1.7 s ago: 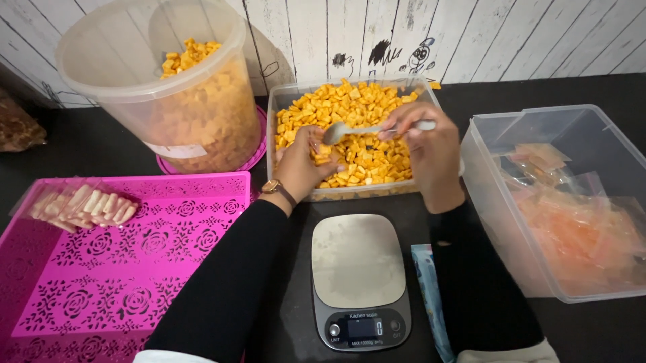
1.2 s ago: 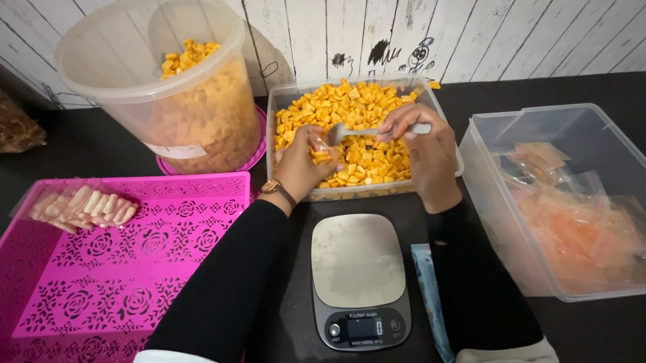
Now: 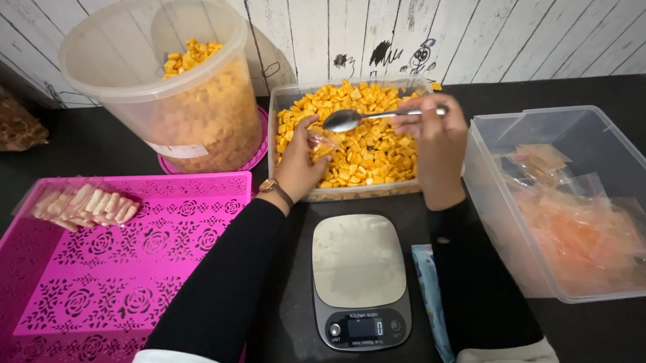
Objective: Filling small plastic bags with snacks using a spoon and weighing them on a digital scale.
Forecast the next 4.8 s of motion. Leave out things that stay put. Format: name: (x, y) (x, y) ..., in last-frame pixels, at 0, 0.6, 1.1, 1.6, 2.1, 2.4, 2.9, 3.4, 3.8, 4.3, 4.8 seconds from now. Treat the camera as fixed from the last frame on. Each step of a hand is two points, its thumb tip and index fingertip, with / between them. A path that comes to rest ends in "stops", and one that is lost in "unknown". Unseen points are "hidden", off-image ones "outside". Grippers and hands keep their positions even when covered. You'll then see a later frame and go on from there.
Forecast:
metal spoon: (380, 115) (405, 144) (419, 168) stops
small clear zip bag of yellow snacks: (322, 147) (323, 145) (343, 147) (343, 148) (349, 153) (347, 159) (346, 164) (345, 163) (344, 156) (351, 163) (357, 229)
left hand: (327, 161)/(315, 118) (325, 152)/(323, 124) (350, 168)/(334, 123) (350, 164)/(342, 141) (347, 150)/(343, 133) (340, 149)/(340, 142) (345, 155)/(343, 147) (337, 149)/(337, 145) (331, 141)/(339, 136) (343, 146)/(345, 141) (339, 205)/(343, 206)
right hand: (433, 102)/(423, 101) (426, 128)/(430, 124) (356, 139)/(355, 139) (362, 133)/(356, 135) (358, 140)/(353, 136) (354, 147)/(348, 147) (350, 154)/(348, 150) (350, 154)/(348, 149) (356, 144)/(354, 139) (363, 150)/(361, 139) (380, 211)/(371, 199)

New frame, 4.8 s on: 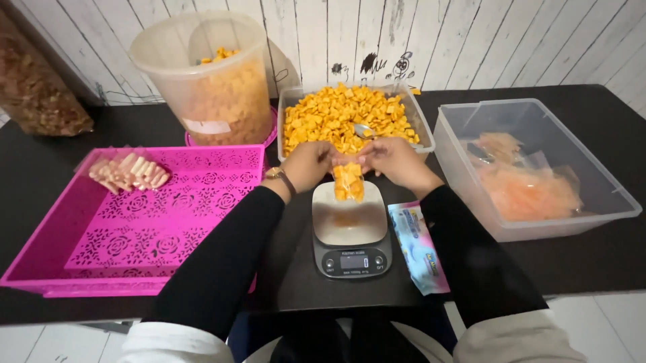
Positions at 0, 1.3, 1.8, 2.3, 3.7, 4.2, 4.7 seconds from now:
small clear zip bag of yellow snacks: (348, 179) (351, 204) (352, 203) (336, 171) (165, 173) stops
left hand: (334, 159)/(337, 161) (318, 178)/(320, 171) (340, 186)/(341, 175) (326, 155)/(330, 149) (142, 166)/(142, 167) (134, 151)/(126, 154) (270, 133)/(264, 133)
right hand: (365, 160)/(358, 153) (384, 168)/(379, 164) (375, 178)/(370, 173) (346, 161)/(343, 155) (160, 185)/(159, 181) (172, 171)/(170, 170) (297, 119)/(292, 115)

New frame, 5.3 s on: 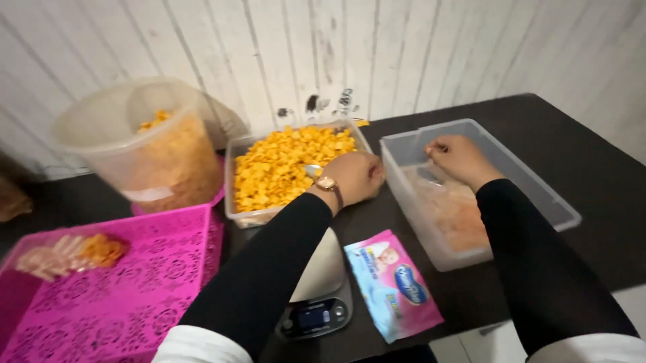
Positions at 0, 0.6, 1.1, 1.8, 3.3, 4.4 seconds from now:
small clear zip bag: hidden hidden (445, 168) (386, 132) (279, 164) (285, 175)
left hand: (379, 174)/(374, 175) (437, 182)/(435, 184) (439, 185)/(435, 146) (390, 125)/(388, 123) (252, 152)/(266, 156) (286, 192)/(282, 160)
right hand: (428, 150)/(425, 152) (453, 200)/(458, 190) (456, 163)/(449, 163) (391, 138)/(394, 131) (287, 172)/(286, 151) (288, 183)/(285, 165)

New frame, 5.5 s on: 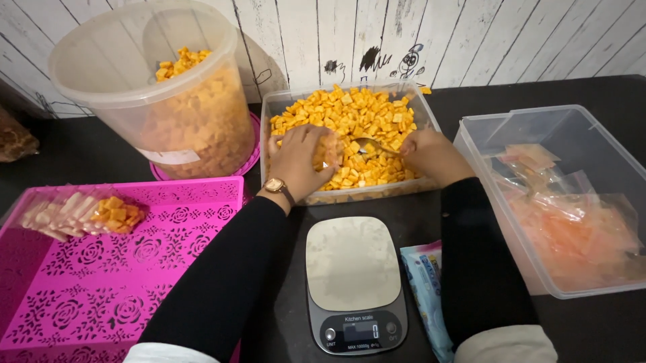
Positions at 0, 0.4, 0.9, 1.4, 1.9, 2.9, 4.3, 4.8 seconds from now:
metal spoon: (389, 150) (404, 126) (390, 139) (385, 140) (386, 130) (372, 112) (371, 134) (394, 123)
small clear zip bag: (328, 152) (326, 153) (326, 153) (326, 154) (327, 155) (319, 143) stops
left hand: (333, 170)/(329, 134) (331, 169)/(327, 135) (332, 173)/(327, 136) (332, 174)/(325, 138) (335, 176)/(325, 140) (333, 155)/(317, 125) (338, 150)/(315, 127) (334, 148)/(310, 119)
right hand: (405, 158)/(404, 153) (426, 104)/(416, 106) (397, 128)/(395, 120) (415, 121)/(414, 117) (421, 104)/(422, 103) (413, 100)/(411, 98) (416, 101)/(401, 110) (420, 103)/(407, 114)

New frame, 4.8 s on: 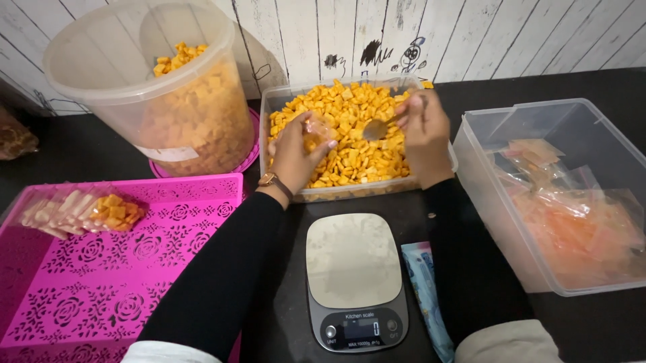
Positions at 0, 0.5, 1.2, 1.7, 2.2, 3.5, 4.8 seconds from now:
metal spoon: (394, 118) (375, 142) (386, 121) (381, 120) (364, 114) (355, 130) (371, 112)
small clear zip bag: (318, 134) (323, 139) (325, 144) (323, 145) (320, 144) (332, 147) (329, 147)
left hand: (334, 144)/(309, 115) (339, 156)/(319, 119) (339, 159)/(323, 124) (338, 158)/(323, 125) (339, 153)/(320, 129) (348, 152)/(330, 129) (342, 155)/(321, 110)
right hand: (421, 97)/(407, 109) (400, 113)/(391, 125) (442, 97)/(427, 105) (437, 88)/(421, 98) (397, 97)/(387, 96) (382, 116)/(371, 112) (414, 97)/(403, 96)

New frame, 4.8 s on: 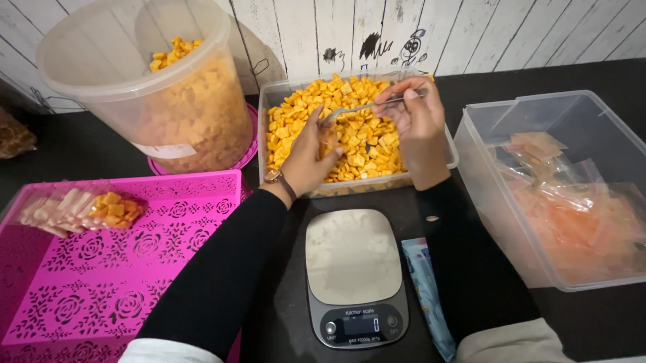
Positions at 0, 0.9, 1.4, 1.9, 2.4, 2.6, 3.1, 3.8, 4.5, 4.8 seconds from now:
metal spoon: (369, 106) (372, 112) (380, 113) (366, 139) (398, 117) (389, 126) (374, 138) (392, 101) (363, 108) (359, 109)
small clear zip bag: (328, 142) (327, 136) (329, 144) (320, 133) (328, 139) (327, 139) (327, 138) (319, 131) stops
left hand: (341, 151)/(320, 105) (324, 146)/(328, 111) (351, 161)/(337, 126) (342, 147)/(310, 104) (347, 159)/(326, 120) (347, 160)/(327, 121) (346, 155)/(326, 115) (337, 142)/(307, 100) stops
right hand: (413, 90)/(402, 90) (415, 97)/(404, 91) (425, 92)/(414, 89) (386, 102)/(380, 112) (422, 90)/(411, 101) (414, 96)/(403, 110) (401, 103)/(393, 116) (450, 80)/(433, 89) (377, 100)/(373, 103) (384, 96)/(375, 102)

